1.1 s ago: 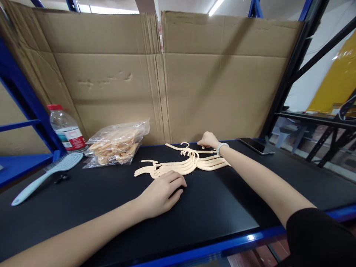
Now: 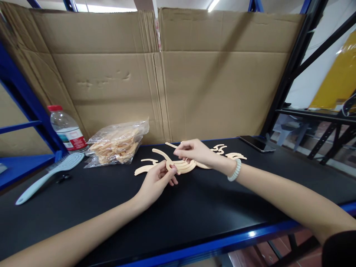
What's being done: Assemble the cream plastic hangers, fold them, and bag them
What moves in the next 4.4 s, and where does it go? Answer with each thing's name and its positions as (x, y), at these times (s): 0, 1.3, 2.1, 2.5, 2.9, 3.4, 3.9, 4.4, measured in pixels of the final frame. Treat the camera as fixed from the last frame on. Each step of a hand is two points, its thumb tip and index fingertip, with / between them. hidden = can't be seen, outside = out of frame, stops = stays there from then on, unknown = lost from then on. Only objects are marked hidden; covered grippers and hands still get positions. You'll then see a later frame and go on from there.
cream hanger end piece: (165, 156) (152, 156) (150, 153) (151, 155) (146, 157) (148, 140) hidden hidden
cream folding plastic hanger: (184, 149) (196, 129) (199, 143) (198, 144) (193, 141) (200, 127) (197, 167) (197, 169)
left hand: (179, 168)/(175, 173) (171, 162)/(167, 163) (166, 159)/(162, 161) (166, 165)/(159, 165) (164, 164)/(157, 163) (167, 164)/(163, 173) (175, 184)/(183, 188) (178, 184)/(184, 171)
right hand: (175, 154)/(176, 156) (208, 140)/(205, 136) (211, 145)/(208, 146) (211, 146)/(208, 147) (208, 148)/(205, 150) (211, 141)/(209, 141) (216, 167)/(214, 168) (202, 180)/(197, 162)

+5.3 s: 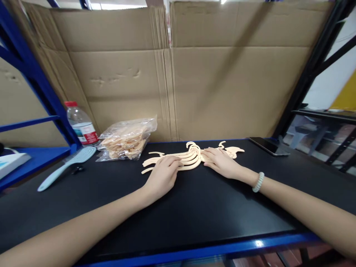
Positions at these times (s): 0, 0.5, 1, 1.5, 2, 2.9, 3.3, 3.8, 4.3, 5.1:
cream folding plastic hanger: (200, 161) (199, 159) (198, 159) (199, 159) (197, 158) (198, 157) (199, 157) (195, 154) stops
right hand: (204, 162)/(200, 152) (204, 162)/(201, 155) (203, 163)/(201, 155) (204, 163)/(200, 155) (218, 152)/(215, 149) (230, 152)/(228, 154) (230, 154)/(228, 155) (224, 151)/(222, 153) (222, 156)/(220, 155) (223, 156)/(220, 156)

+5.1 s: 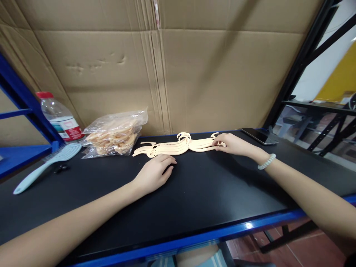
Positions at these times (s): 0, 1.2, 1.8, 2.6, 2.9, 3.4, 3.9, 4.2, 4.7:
cream folding plastic hanger: (188, 148) (188, 148) (188, 148) (188, 148) (189, 149) (188, 144) (192, 137) (189, 141) (187, 146)
left hand: (171, 167)/(176, 165) (172, 167)/(177, 165) (172, 167)/(177, 166) (171, 167)/(177, 166) (173, 169)/(179, 167) (175, 167)/(176, 162) (158, 162)/(154, 156) (166, 169)/(160, 146) (165, 164)/(169, 155)

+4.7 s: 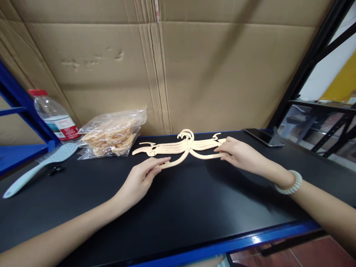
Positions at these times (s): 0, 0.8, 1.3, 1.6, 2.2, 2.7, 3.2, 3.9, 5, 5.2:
cream folding plastic hanger: (189, 149) (185, 147) (189, 160) (194, 172) (184, 184) (188, 178) (187, 178) (188, 178) (186, 172) (187, 171)
left hand: (164, 168)/(169, 157) (161, 167)/(165, 158) (166, 165)/(165, 157) (168, 166)/(163, 154) (174, 169)/(171, 162) (178, 180)/(181, 174) (178, 179)/(180, 168) (174, 191)/(183, 181) stops
right hand: (221, 155)/(215, 157) (216, 157)/(208, 145) (216, 152)/(208, 147) (215, 151)/(217, 139) (203, 187)/(187, 176) (203, 196)/(185, 172) (204, 184)/(194, 175) (205, 178)/(192, 176) (204, 178)/(191, 173) (205, 179)/(191, 173)

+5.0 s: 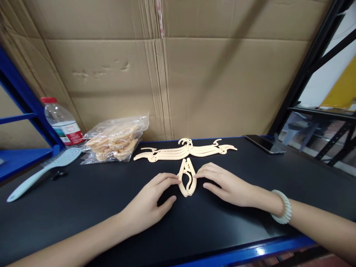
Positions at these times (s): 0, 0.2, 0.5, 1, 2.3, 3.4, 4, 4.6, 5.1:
cream folding plastic hanger: (190, 152) (190, 152) (190, 152) (190, 152) (201, 133) (185, 150) (185, 150) (189, 193) (185, 189)
left hand: (173, 196)/(184, 185) (173, 197)/(185, 185) (168, 185)/(177, 178) (165, 181)/(172, 177) (163, 168)/(160, 158) (167, 171)/(168, 165) (164, 170)/(166, 160) (175, 176)/(173, 163) (173, 177)/(168, 170)
right hand: (205, 185)/(191, 179) (205, 186)/(191, 179) (209, 170)/(200, 166) (216, 158)/(209, 155) (220, 148)/(219, 146) (220, 153)/(219, 151) (215, 156)/(212, 149) (206, 170)/(209, 170) (206, 197)/(187, 179)

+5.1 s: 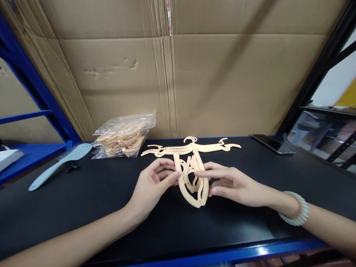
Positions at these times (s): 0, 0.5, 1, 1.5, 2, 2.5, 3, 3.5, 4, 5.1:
cream folding plastic hanger: (193, 184) (192, 181) (193, 185) (213, 165) (206, 171) stops
left hand: (181, 173)/(175, 166) (184, 177)/(181, 165) (186, 180)/(185, 168) (184, 193)/(194, 177) (186, 202)/(198, 187) (185, 200)/(196, 183) (183, 190)/(193, 178) (174, 174)/(180, 171) (173, 175)/(178, 172) (172, 170)/(173, 165)
right hand: (213, 193)/(195, 175) (212, 203)/(194, 176) (213, 197)/(196, 185) (215, 161)/(210, 163) (213, 189)/(206, 180) (212, 186)/(205, 181) (213, 187)/(205, 177) (221, 155)/(218, 155) (225, 152)/(219, 147) (224, 149)/(225, 150)

